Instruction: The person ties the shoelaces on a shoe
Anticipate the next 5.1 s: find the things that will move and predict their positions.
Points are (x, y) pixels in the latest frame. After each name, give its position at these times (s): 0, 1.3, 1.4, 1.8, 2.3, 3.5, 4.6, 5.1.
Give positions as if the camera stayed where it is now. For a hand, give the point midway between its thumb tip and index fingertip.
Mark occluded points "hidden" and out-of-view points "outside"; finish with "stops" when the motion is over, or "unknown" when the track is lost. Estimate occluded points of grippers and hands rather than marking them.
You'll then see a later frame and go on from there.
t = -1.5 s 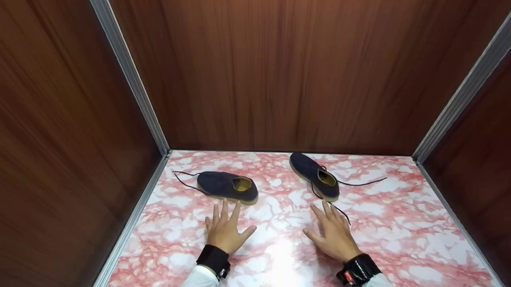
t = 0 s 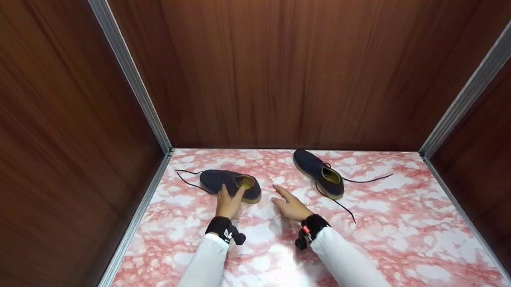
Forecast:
navy shoe with yellow insole: (231, 184) (240, 184) (243, 184) (254, 189) (272, 201) (282, 210) stops
dark shoelace: (191, 181) (191, 181) (191, 181) (191, 181) (191, 181) (191, 181) (283, 201) (286, 202)
left hand: (236, 183) (241, 186) (243, 187) (254, 191) (270, 204) (278, 212) stops
right hand: (277, 189) (268, 184) (267, 186) (274, 193) (286, 206) (295, 219) (292, 197) (297, 194)

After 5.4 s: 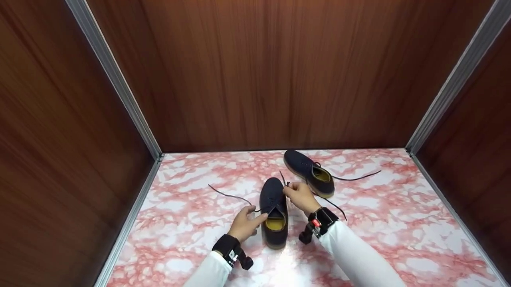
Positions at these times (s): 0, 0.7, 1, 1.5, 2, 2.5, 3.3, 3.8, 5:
dark shoelace: (273, 205) (272, 205) (274, 206) (277, 204) (279, 202) (284, 199) (286, 198) stops
left hand: (265, 208) (260, 197) (263, 197) (263, 187) (270, 173) (280, 173) (275, 185) (283, 184) (276, 190)
right hand: (290, 189) (294, 180) (298, 180) (301, 178) (304, 179) (308, 181) (310, 183) (310, 181) (307, 177)

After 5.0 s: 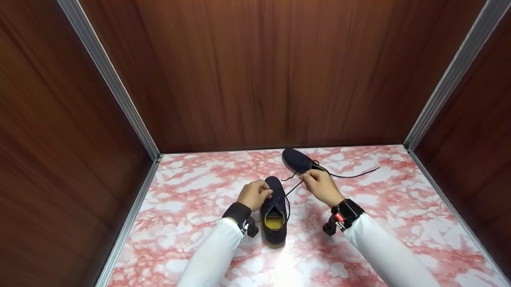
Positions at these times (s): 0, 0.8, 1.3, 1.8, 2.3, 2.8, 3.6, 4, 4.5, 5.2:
left hand: (275, 189) (285, 194) (279, 193) (280, 193) (279, 192) (280, 191) (276, 189) (276, 188) (272, 185) (271, 183)
right hand: (305, 175) (287, 167) (296, 169) (299, 187) (289, 191) (288, 193) (296, 196) (300, 195) (300, 195) (305, 193)

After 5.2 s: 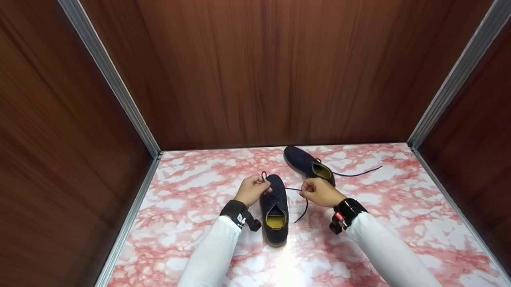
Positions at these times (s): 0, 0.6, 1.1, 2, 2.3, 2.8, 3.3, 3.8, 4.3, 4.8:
dark shoelace: (283, 190) (284, 186) (283, 186) (280, 187) (277, 190) (272, 195) stops
left hand: (272, 182) (278, 184) (276, 184) (276, 184) (275, 186) (270, 191) (271, 194) stops
right hand: (307, 192) (308, 189) (305, 183) (295, 179) (291, 184) (285, 196) (280, 201) (284, 203) (296, 190) (298, 190)

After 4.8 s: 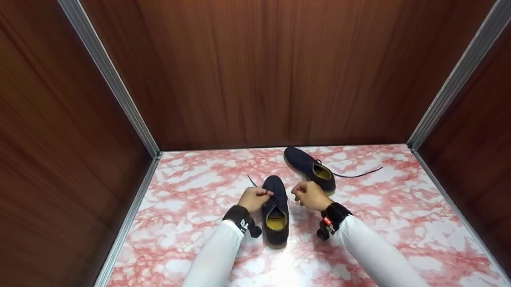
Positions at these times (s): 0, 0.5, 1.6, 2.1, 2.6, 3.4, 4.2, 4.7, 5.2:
dark shoelace: (274, 199) (275, 199) (278, 198) (279, 197) (280, 195) (281, 189) (280, 193) stops
left hand: (274, 194) (276, 193) (277, 194) (277, 194) (277, 193) (277, 191) (274, 184) (269, 179) (267, 173)
right hand: (298, 192) (295, 190) (291, 191) (290, 192) (292, 182) (298, 168) (308, 165) stops

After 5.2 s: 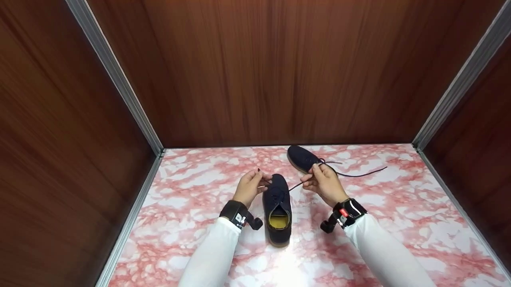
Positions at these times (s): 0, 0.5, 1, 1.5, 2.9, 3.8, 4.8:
left hand: (270, 171) (267, 168) (265, 170) (264, 171) (255, 177) (253, 185) (256, 187)
right hand: (314, 166) (308, 168) (306, 167) (306, 171) (322, 178) (321, 182) (315, 187)

